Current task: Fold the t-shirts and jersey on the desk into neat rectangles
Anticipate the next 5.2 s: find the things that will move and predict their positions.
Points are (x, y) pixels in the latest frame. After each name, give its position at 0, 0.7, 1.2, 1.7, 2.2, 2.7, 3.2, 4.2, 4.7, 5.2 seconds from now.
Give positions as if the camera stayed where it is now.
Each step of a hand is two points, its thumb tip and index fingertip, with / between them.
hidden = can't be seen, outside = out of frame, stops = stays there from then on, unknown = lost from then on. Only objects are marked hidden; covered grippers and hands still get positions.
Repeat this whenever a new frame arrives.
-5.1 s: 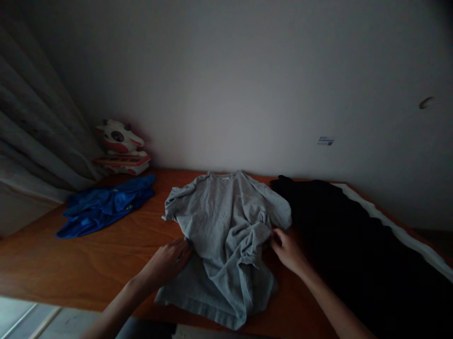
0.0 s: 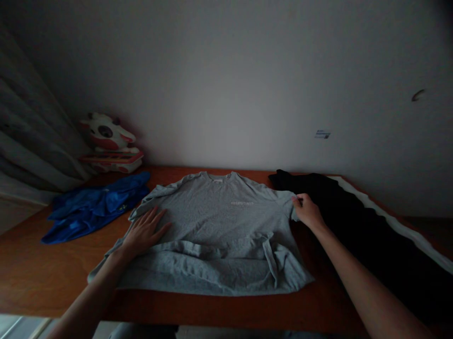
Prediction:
left hand: (167, 226)/(164, 211) (166, 226)/(163, 211) (166, 226)/(163, 212) (166, 225)/(163, 212) (167, 225)/(163, 212) (167, 225)/(164, 212) (155, 209)/(154, 204) (192, 219)/(187, 205) (167, 189)/(163, 186) (130, 181)/(128, 180)
right hand: (291, 200)/(291, 199) (277, 190)/(278, 194) (241, 223)/(242, 212) (301, 197)/(310, 194) (297, 202)/(307, 196) (282, 209)/(285, 199) (243, 209)/(245, 204) stops

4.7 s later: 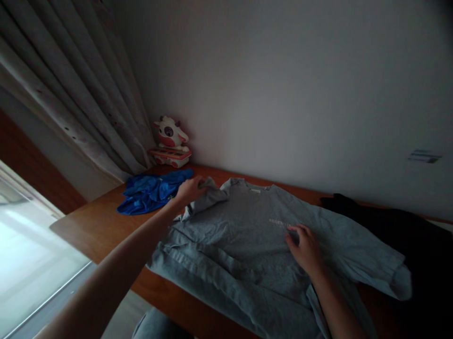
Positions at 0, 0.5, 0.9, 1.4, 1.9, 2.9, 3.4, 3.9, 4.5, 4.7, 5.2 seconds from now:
grey t-shirt: (248, 254) (246, 252) (245, 254) (243, 253) (237, 250) (237, 252) (258, 249) (259, 250) (240, 248) (244, 251) (246, 250)
left hand: (208, 188)/(205, 185) (180, 175)/(179, 173) (210, 184)/(212, 180) (191, 226)/(202, 215) (194, 218)/(202, 217) (198, 219)/(201, 217) (227, 191)/(224, 185) (224, 198)/(227, 192) (229, 212)/(227, 203) (228, 213)/(229, 204) (228, 212)/(226, 201)
right hand: (288, 233)/(288, 229) (289, 233)/(288, 229) (288, 233)/(288, 229) (283, 227)/(287, 227) (230, 199)/(233, 201) (235, 207)/(234, 203) (235, 206)/(233, 205) (237, 207)/(235, 204) (256, 211)/(257, 207) (333, 225)/(334, 219) (366, 234)/(370, 236)

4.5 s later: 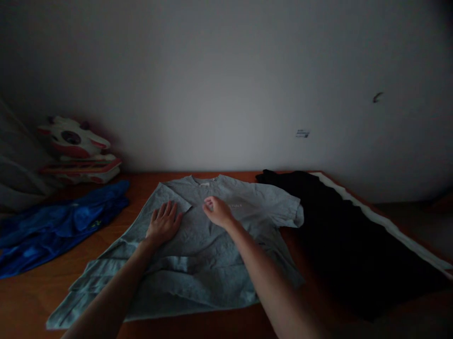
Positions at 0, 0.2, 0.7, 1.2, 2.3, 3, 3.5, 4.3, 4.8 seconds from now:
grey t-shirt: (200, 245) (202, 246) (204, 245) (204, 245) (204, 245) (195, 237) (195, 232) (205, 242) (211, 244)
left hand: (180, 216)/(178, 207) (179, 217)/(180, 208) (180, 216)/(176, 205) (180, 215)/(176, 205) (180, 215)/(176, 206) (248, 181)/(242, 183) (246, 184)/(241, 182) (225, 200)/(220, 198) (243, 212)/(245, 208)
right hand: (206, 205)/(206, 201) (263, 195)/(264, 190) (282, 194)/(285, 195) (259, 231)/(261, 217) (275, 234)/(271, 225) (275, 232)/(270, 228) (280, 230)/(279, 226) (262, 236)/(264, 228) (258, 235)/(255, 229)

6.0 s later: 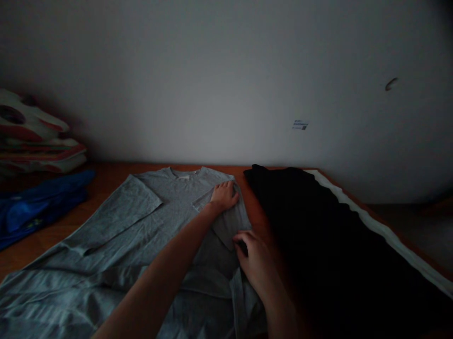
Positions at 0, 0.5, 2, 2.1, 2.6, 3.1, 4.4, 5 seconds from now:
grey t-shirt: (161, 245) (156, 245) (163, 273) (164, 271) (164, 271) (172, 264) (168, 268) (166, 267)
left hand: (239, 193)/(236, 183) (236, 197)/(235, 185) (48, 315)/(54, 277) (31, 317)/(45, 285) outside/(31, 300) unknown
right hand: (238, 245)/(231, 241) (238, 244)/(231, 241) (265, 338)/(257, 276) (267, 326)/(262, 279) (285, 299)/(279, 257) (299, 294)/(302, 290) (284, 278)/(280, 278) (277, 276)/(280, 280)

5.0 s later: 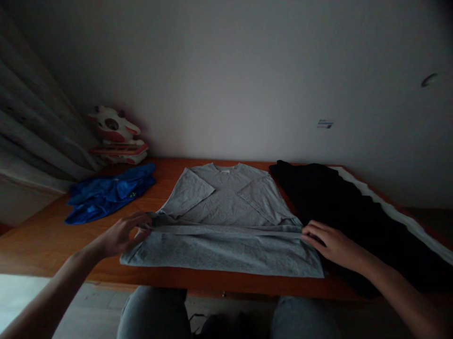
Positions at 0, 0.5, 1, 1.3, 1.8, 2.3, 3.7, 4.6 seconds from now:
left hand: (149, 229)/(151, 229) (146, 228)/(147, 234) (141, 236)/(146, 233) (150, 223)/(155, 219) (135, 239)/(143, 238) (158, 235)/(158, 234) (168, 228)/(174, 229) (170, 233)/(174, 235)
right hand: (303, 236)/(304, 242) (305, 240)/(301, 237) (316, 248)/(304, 245) (307, 232)/(297, 228) (314, 252)/(306, 253) (293, 239)/(293, 240) (303, 232)/(293, 229) (305, 247)/(301, 251)

